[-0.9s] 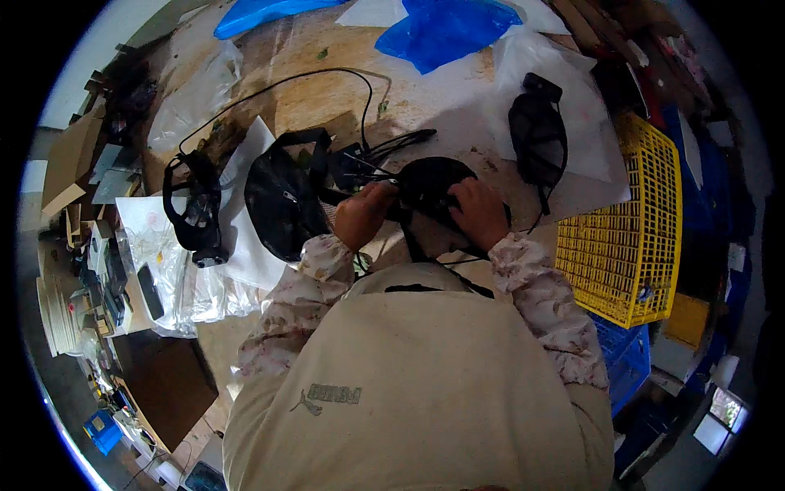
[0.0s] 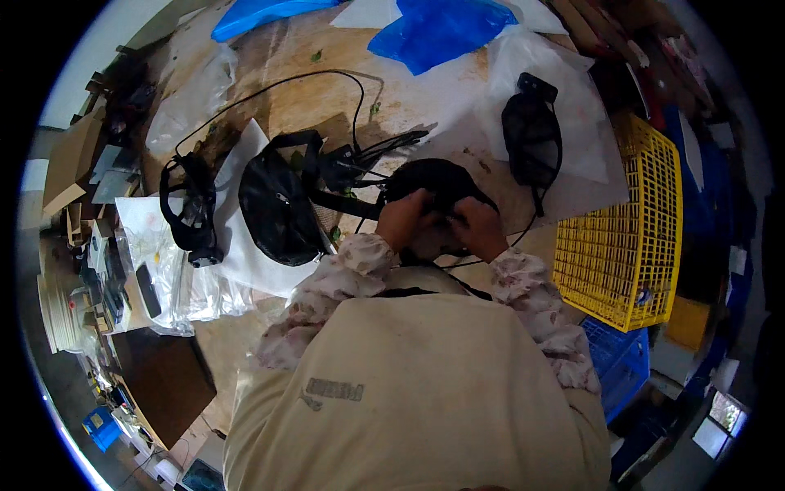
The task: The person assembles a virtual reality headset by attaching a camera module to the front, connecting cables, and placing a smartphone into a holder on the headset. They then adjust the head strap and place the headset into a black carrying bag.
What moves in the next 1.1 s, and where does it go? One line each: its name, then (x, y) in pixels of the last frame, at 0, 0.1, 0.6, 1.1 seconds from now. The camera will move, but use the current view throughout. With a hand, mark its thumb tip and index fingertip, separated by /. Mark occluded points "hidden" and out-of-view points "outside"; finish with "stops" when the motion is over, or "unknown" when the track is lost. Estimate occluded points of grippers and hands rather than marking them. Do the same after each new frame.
black zippered carrying bag: (437, 187) (440, 193) (438, 193) (451, 198)
left hand: (432, 212)/(424, 201) (430, 200)/(422, 202) (399, 189)/(388, 198) (399, 218)/(391, 219)
right hand: (452, 221)/(458, 211) (455, 219)/(463, 209) (459, 198)/(474, 197) (493, 143)/(506, 148)

